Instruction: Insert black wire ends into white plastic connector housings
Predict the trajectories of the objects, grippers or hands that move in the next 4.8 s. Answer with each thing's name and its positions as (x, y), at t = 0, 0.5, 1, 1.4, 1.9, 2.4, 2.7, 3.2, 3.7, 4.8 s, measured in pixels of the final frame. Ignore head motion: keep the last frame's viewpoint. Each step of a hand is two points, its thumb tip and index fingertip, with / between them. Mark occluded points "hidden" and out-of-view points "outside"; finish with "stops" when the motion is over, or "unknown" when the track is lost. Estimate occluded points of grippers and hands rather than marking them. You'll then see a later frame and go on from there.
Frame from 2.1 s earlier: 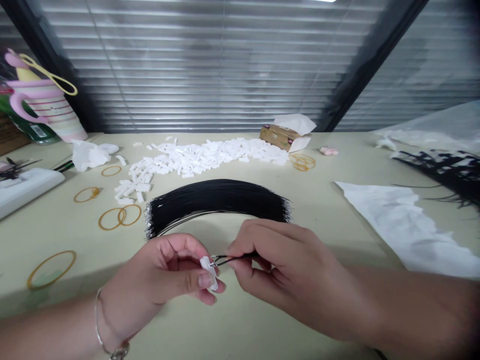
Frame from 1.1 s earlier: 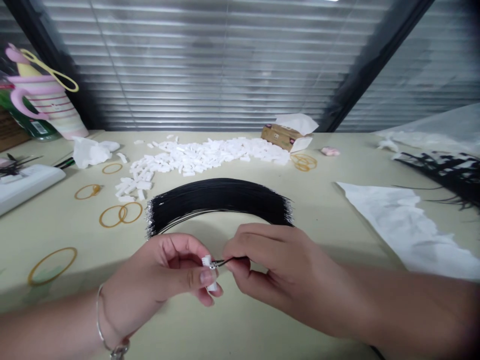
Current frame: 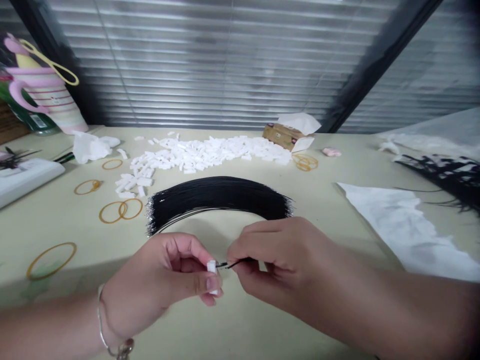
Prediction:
white plastic connector housing: (212, 276) (212, 283) (210, 271) (211, 273) (212, 275) (212, 276) (211, 276) (211, 283) (219, 326) (219, 322)
few thin black wires: (234, 263) (222, 279) (296, 268) (299, 282) (300, 286) (234, 264) (225, 264) (217, 270) (258, 347) (227, 325)
left hand: (225, 281)/(213, 273) (230, 298)/(211, 283) (223, 272)/(206, 264) (221, 277)/(209, 270) (225, 278)/(210, 269) (225, 281)/(211, 271) (221, 282)/(210, 271) (223, 284)/(212, 275) (231, 342)/(216, 327) (223, 341)/(212, 336)
right hand: (243, 265)/(234, 283) (229, 269)/(241, 293) (267, 287)/(261, 269) (243, 245)/(242, 266) (241, 255)/(234, 272) (247, 259)/(272, 291) (251, 265)/(268, 294) (241, 281)/(255, 302) (178, 223)/(173, 224) (159, 229)/(163, 237)

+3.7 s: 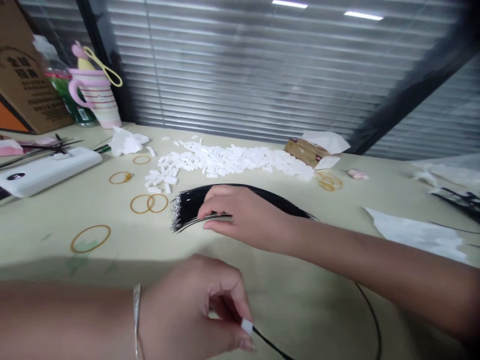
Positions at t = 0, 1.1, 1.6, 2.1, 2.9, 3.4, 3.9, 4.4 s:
white plastic connector housing: (247, 327) (246, 323) (242, 298) (238, 269) (238, 267) (239, 268) (238, 264) (238, 263)
few thin black wires: (289, 356) (255, 328) (311, 345) (342, 317) (327, 313) (249, 261) (249, 256) (248, 253)
few thin black wires: hidden hidden hidden (436, 310) (297, 253) (279, 266) (279, 259) (275, 258)
left hand: (261, 345)/(244, 328) (250, 343)/(240, 335) (253, 317)/(239, 297) (257, 274)/(233, 262) (250, 270)/(232, 262) (248, 276)/(235, 267) (249, 274)/(234, 266) (249, 273)/(232, 264)
right hand: (208, 222)/(202, 222) (186, 225)/(187, 233) unknown

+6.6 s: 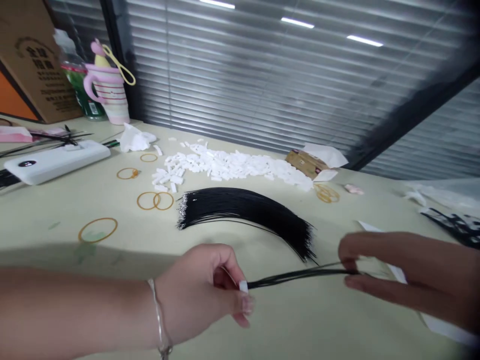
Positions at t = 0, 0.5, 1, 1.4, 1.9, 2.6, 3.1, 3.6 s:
white plastic connector housing: (244, 291) (242, 288) (243, 287) (242, 287) (242, 288) (242, 288) (240, 283) (234, 251)
few thin black wires: (307, 273) (294, 261) (269, 269) (268, 268) (269, 270) (268, 269) (295, 282) (273, 235)
few thin black wires: (311, 272) (288, 256) (263, 263) (262, 263) (262, 263) (262, 263) (292, 261) (271, 226)
single thin black wire: hidden hidden hidden hidden hidden hidden (278, 205) (304, 275)
left hand: (259, 310)/(240, 294) (255, 302)/(235, 284) (255, 304)/(237, 287) (254, 303)/(237, 287) (253, 309)/(237, 289) (255, 311)/(237, 289) (255, 291)/(233, 277) (254, 251)/(231, 246)
right hand: (335, 248)/(338, 261) (229, 222)/(223, 220) (197, 226)/(196, 230) (194, 227)/(194, 231) (190, 226)/(189, 230) (192, 227)/(193, 233) (232, 177)/(229, 185) (294, 266)/(296, 291)

